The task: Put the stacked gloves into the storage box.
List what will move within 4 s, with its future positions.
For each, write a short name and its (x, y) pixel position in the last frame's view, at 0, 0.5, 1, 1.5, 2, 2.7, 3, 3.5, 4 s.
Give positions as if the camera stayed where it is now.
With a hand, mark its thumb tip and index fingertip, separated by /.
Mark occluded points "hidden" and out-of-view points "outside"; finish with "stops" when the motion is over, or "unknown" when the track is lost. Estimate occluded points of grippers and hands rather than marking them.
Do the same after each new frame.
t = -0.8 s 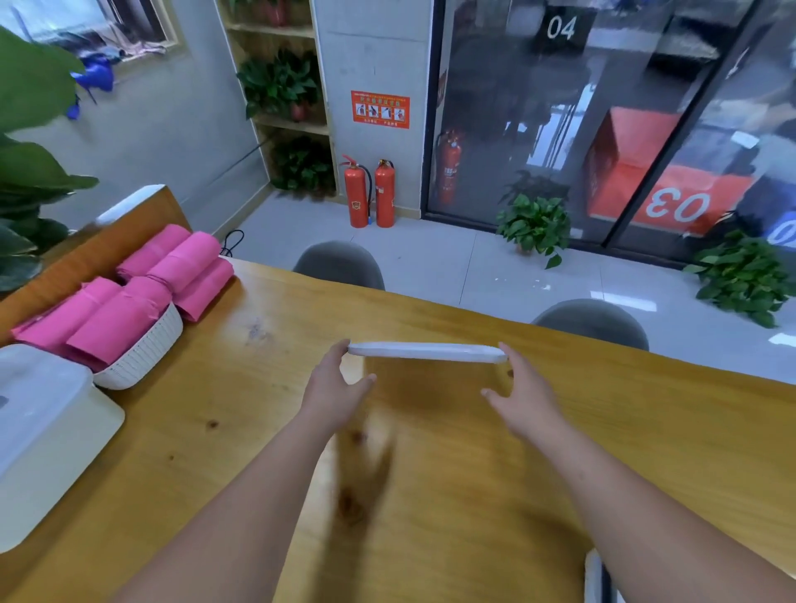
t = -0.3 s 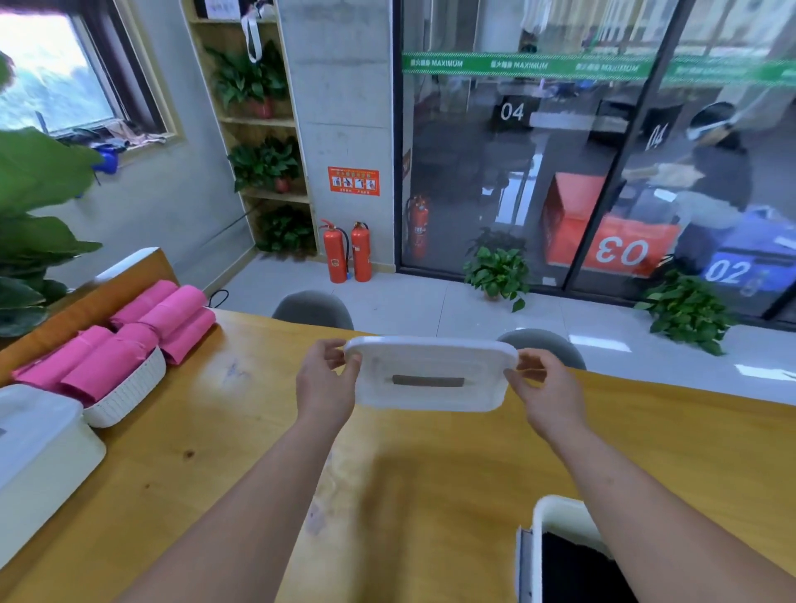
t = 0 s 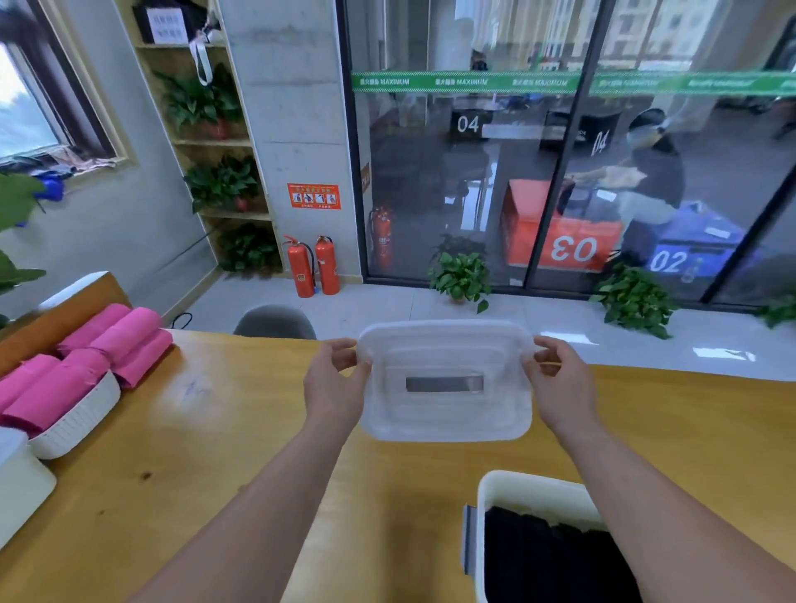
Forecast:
white plastic lid with grey handle: (445, 380) (562, 479) (579, 544) (586, 567) (584, 568) (584, 570) (587, 570) (559, 556) (457, 514)
white storage box with grey latches: (550, 543) (550, 543) (550, 543) (550, 543) (550, 543) (550, 543) (550, 543) (512, 575) (441, 542)
left hand: (366, 354)/(354, 347) (472, 451)/(470, 421) (496, 512)/(484, 476) (496, 536)/(483, 492) (501, 538)/(475, 531) (502, 538)/(473, 511) (503, 537)/(476, 510) (478, 525)/(452, 498) (382, 493)/(364, 475)
right hand: (527, 353)/(533, 343) (643, 461)/(650, 442) (664, 531)/(665, 507) (679, 562)/(681, 532) (677, 570)/(686, 533) (675, 568)/(717, 546) (679, 571)/(710, 544) (646, 551)/(653, 535) (529, 503)/(538, 480)

